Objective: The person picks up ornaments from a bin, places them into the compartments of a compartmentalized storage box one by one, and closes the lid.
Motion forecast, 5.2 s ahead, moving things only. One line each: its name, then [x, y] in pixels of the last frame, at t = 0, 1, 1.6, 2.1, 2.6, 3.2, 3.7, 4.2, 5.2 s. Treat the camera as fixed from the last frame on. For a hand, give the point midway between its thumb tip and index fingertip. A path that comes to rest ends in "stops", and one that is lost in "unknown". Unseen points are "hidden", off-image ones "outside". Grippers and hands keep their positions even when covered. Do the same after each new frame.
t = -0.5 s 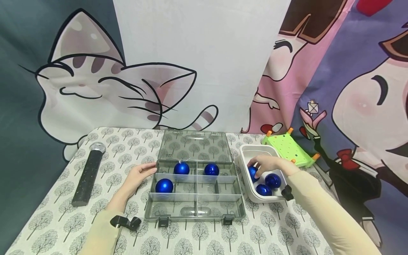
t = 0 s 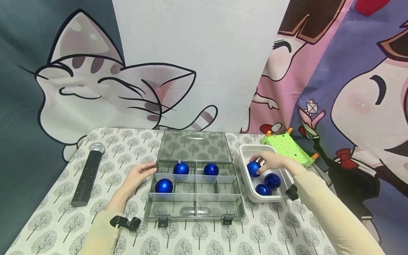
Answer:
blue glitter ball ornament: [254, 169] [238, 151] [206, 164] [189, 177] [187, 182] [187, 183] [186, 185] stops
right hand: [254, 169] [239, 151] [206, 165] [188, 177] [186, 182] [185, 185] [185, 187] [184, 188] [193, 174]

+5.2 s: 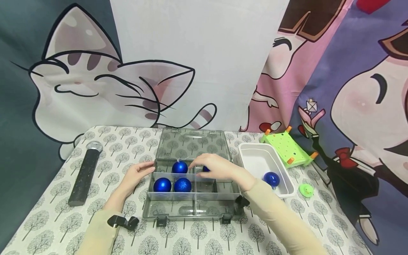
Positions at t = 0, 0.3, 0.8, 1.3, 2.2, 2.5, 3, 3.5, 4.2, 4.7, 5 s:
shiny blue ball ornament: [271, 179] [271, 179] [271, 179] [271, 179] [271, 179] [272, 180] [271, 180] [271, 179] [268, 167] [259, 154] [252, 148]
right hand: [192, 173] [205, 164] [239, 154] [263, 160] [267, 176] [268, 179] [268, 181] [268, 180] [266, 168] [258, 153] [250, 148]

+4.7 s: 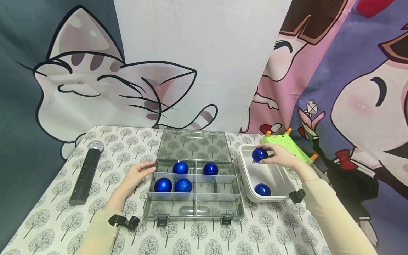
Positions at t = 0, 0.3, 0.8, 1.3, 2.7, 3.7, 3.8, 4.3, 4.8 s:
shiny blue ball ornament: [259, 155] [252, 149] [236, 149] [220, 160] [206, 183] stops
right hand: [258, 154] [251, 149] [235, 150] [219, 161] [203, 184] [203, 186] [204, 186] [203, 187] [206, 178]

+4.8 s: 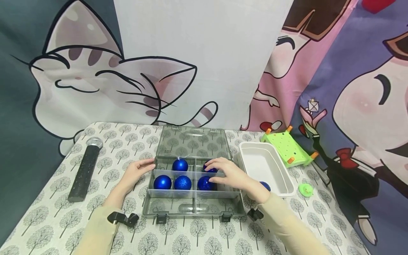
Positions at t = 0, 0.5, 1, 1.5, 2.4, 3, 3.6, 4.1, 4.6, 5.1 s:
shiny blue ball ornament: [264, 186] [264, 186] [264, 186] [264, 186] [262, 188] [262, 187] [263, 183] [263, 170] [260, 156] [246, 158]
right hand: [206, 176] [227, 164] [248, 162] [256, 173] [258, 188] [259, 191] [259, 184] [259, 170] [257, 156] [243, 158]

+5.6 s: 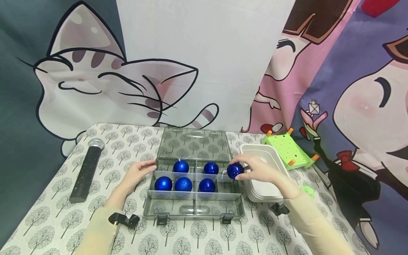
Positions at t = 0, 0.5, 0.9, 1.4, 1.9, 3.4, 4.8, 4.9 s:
shiny blue ball ornament: [235, 171] [230, 180] [230, 182] [229, 184] [229, 185] stops
right hand: [232, 172] [227, 181] [226, 185] [226, 186] [226, 187] [229, 156] [226, 140] [225, 141]

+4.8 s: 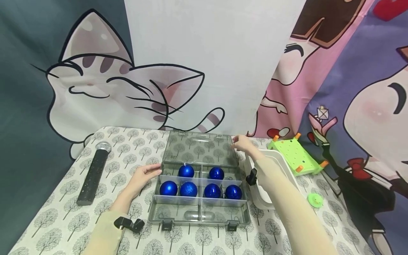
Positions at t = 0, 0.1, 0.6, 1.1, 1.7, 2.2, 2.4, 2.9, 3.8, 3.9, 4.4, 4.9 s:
translucent gray storage box lid: [200, 148] [200, 148] [201, 148] [200, 148] [200, 147] [201, 143] [200, 141] [202, 137] [205, 136] [205, 137] [206, 139] [206, 142]
left hand: [160, 168] [160, 168] [159, 169] [160, 169] [159, 168] [160, 168] [160, 168] [159, 168] [158, 166] [157, 163] [156, 141] [158, 140]
right hand: [231, 144] [231, 145] [230, 152] [235, 151] [234, 149] [236, 144] [238, 140] [239, 138] [244, 141] [245, 142] [248, 147] [249, 149]

